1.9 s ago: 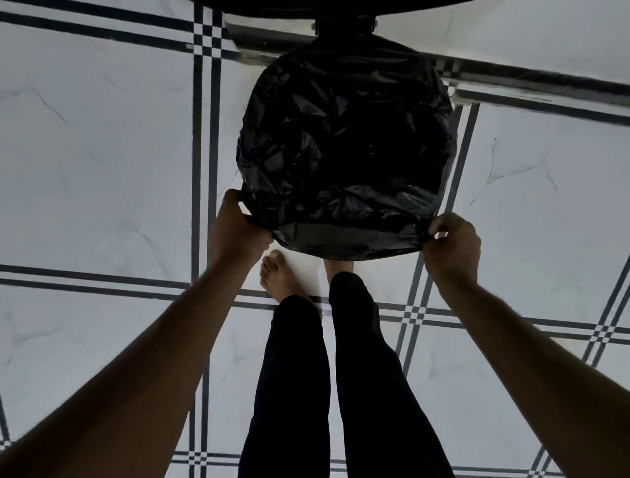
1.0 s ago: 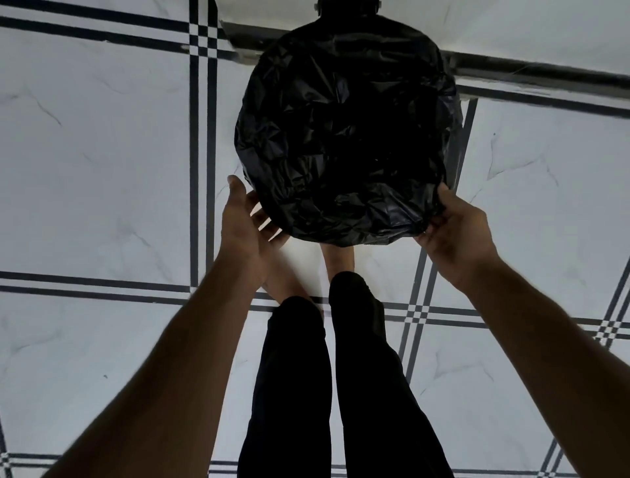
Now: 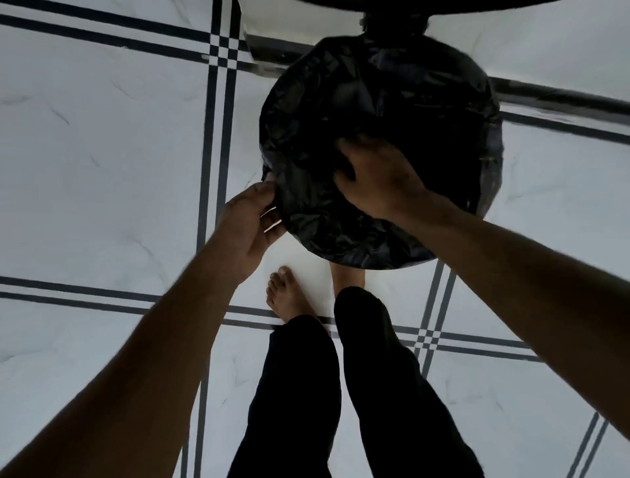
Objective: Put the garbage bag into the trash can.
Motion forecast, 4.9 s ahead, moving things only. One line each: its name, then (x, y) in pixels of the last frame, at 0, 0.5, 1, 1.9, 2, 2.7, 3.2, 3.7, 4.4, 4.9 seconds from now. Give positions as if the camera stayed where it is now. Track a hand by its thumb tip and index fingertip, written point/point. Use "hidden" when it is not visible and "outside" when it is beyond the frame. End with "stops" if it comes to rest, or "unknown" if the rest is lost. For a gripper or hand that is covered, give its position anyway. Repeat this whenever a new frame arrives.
black garbage bag: (381, 150) (392, 149) (392, 144) (388, 153) (385, 151) (377, 158) (375, 154) (379, 151) (368, 160) (368, 165)
left hand: (276, 185)/(286, 183) (277, 187)/(294, 183) (272, 190)/(287, 188) (320, 130)/(309, 73) (322, 111)/(308, 58) (284, 219)/(270, 207) unknown
right hand: (332, 169)/(334, 147) (354, 165)/(353, 153) (357, 147)/(372, 119) (432, 122)/(459, 69) (435, 106)/(447, 72) (470, 31)/(455, 75) (486, 142)/(479, 139) (472, 116)/(473, 98) (432, 39)/(435, 64) (444, 37)/(438, 75)

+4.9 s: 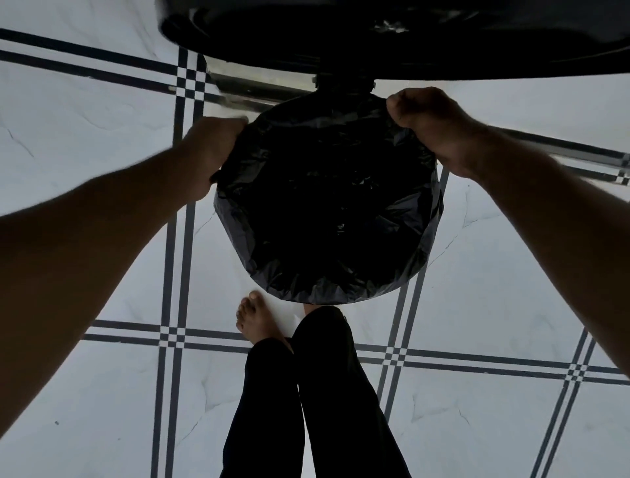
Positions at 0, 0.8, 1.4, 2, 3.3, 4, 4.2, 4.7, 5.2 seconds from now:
black garbage bag: (330, 197) (341, 198) stops
left hand: (250, 285)/(246, 279) (254, 296)/(252, 295) unknown
right hand: (385, 96)/(385, 125) (400, 98)/(406, 142) (482, 122)/(455, 144) (445, 223)/(424, 224) (429, 242)/(413, 240) (456, 225)/(429, 224) (446, 222)/(421, 223) (432, 241)/(413, 242) (454, 227)/(433, 235)

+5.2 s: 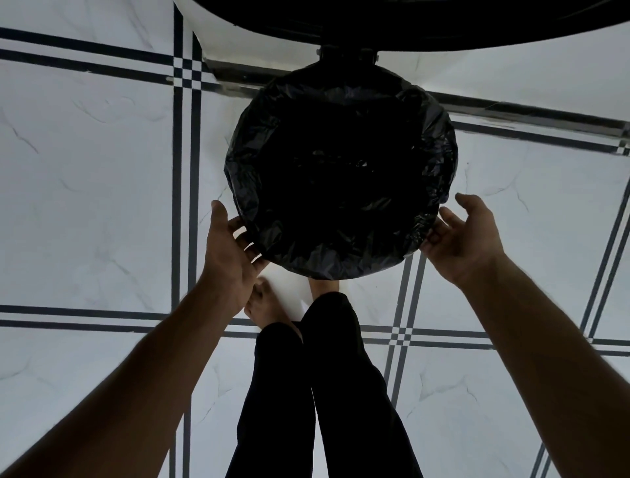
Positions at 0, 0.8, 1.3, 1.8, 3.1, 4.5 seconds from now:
black trash can with hinged lid: (341, 169) (341, 169) (341, 169) (341, 169) (352, 143) (348, 173)
left hand: (223, 206)/(254, 213) (250, 220)/(256, 237) (250, 273)/(247, 267) (259, 279)/(255, 282) outside (281, 230)/(247, 209)
right hand: (451, 196)/(431, 205) (450, 98)/(423, 132) (436, 76)/(411, 106) (398, 91)/(388, 95) (609, 27)/(533, 24) (411, 238)/(435, 210)

